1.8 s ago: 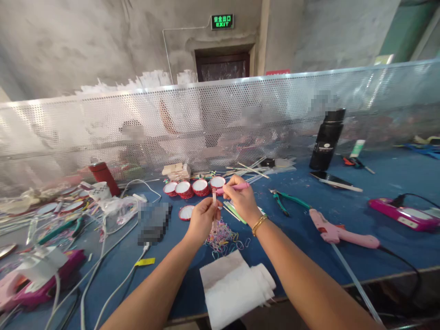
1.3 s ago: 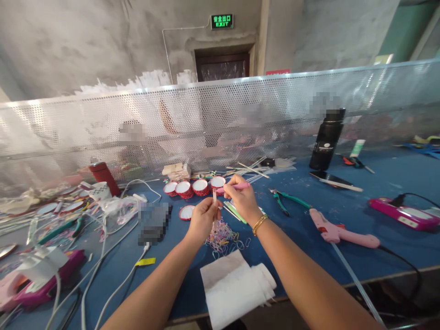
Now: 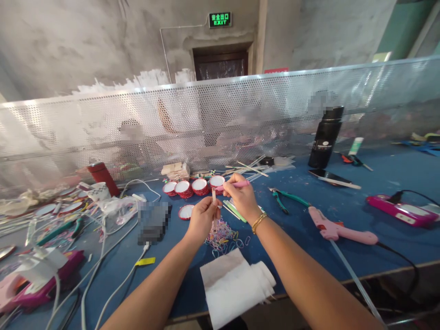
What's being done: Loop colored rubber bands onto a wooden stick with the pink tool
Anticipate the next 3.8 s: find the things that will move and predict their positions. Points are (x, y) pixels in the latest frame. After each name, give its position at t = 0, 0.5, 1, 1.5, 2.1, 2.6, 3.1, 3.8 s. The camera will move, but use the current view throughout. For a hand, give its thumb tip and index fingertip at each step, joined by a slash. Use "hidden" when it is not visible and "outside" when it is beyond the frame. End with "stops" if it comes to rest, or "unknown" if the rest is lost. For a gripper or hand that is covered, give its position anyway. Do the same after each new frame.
right hand: (224, 184)/(228, 191) (225, 183)/(228, 191) (225, 183)/(228, 191) (226, 183)/(229, 191) (226, 184)/(229, 191) (226, 183)/(229, 190) (226, 183)/(230, 190) (229, 177)/(226, 179)

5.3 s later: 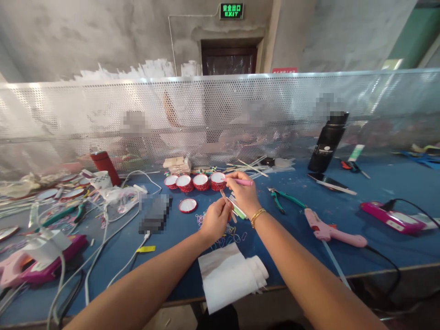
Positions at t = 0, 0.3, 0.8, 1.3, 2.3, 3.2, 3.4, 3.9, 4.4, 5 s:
flat wooden stick: (228, 205) (226, 199) (220, 201) stops
pink pen-shaped hook tool: (239, 181) (236, 183) (238, 195) (237, 197) (234, 197) (233, 197) (236, 195) stops
left hand: (232, 200)/(230, 211) (229, 196)/(227, 207) (223, 195)/(222, 206) stops
right hand: (228, 178)/(227, 179) (226, 180)/(226, 181) (228, 187)/(230, 192) stops

